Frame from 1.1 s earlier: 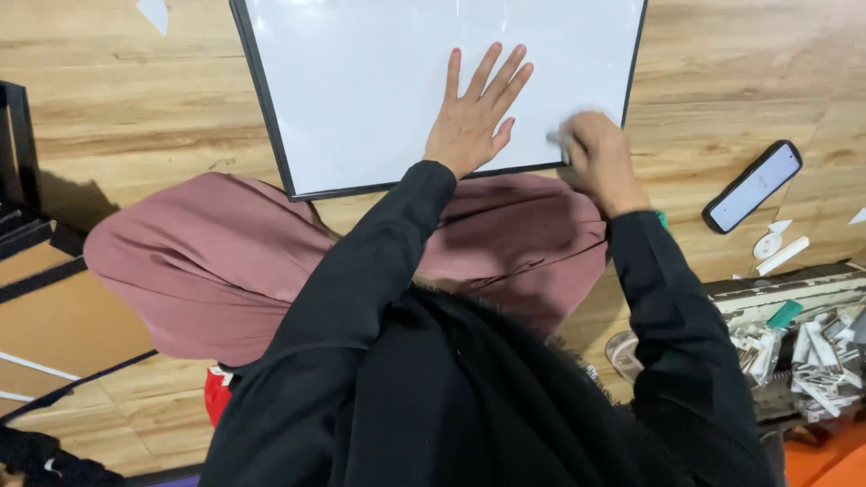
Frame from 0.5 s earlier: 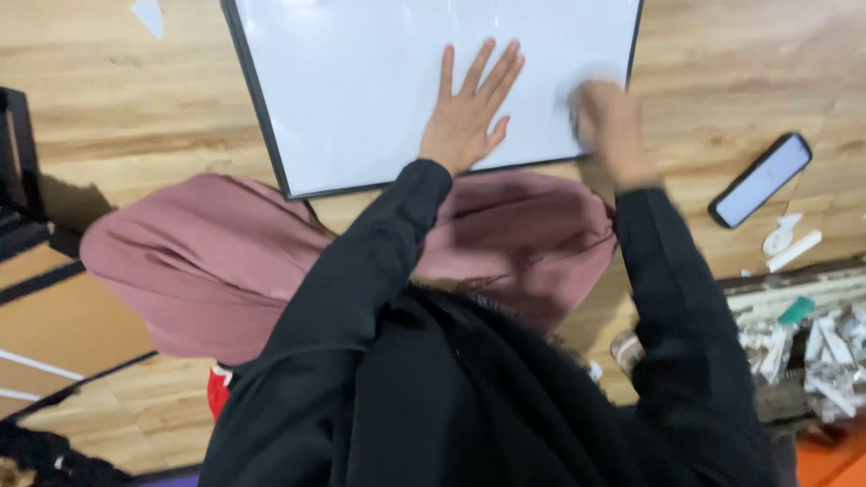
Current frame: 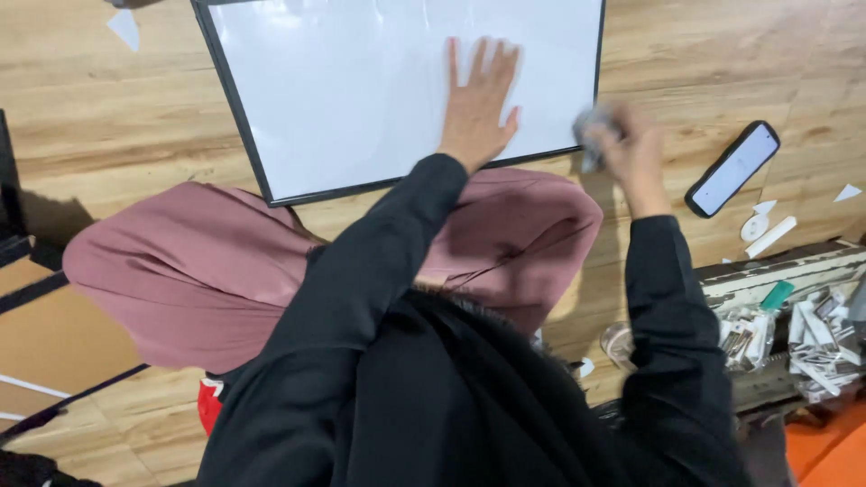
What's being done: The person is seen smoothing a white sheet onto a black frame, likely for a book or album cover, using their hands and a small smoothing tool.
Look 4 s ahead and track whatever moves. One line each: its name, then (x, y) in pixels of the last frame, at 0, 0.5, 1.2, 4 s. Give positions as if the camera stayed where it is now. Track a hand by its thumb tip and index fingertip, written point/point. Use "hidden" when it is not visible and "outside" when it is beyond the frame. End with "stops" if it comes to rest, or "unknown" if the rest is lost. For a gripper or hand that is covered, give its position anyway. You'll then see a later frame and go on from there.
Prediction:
small grey wiping cloth: (593, 133) (576, 118) (555, 99) hidden
black-framed board with white sheet: (409, 84) (409, 84) (409, 84) (391, 80)
left hand: (519, 111)/(522, 50) (546, 120)/(561, 55) (543, 106)/(534, 35) (244, 59)/(214, 18)

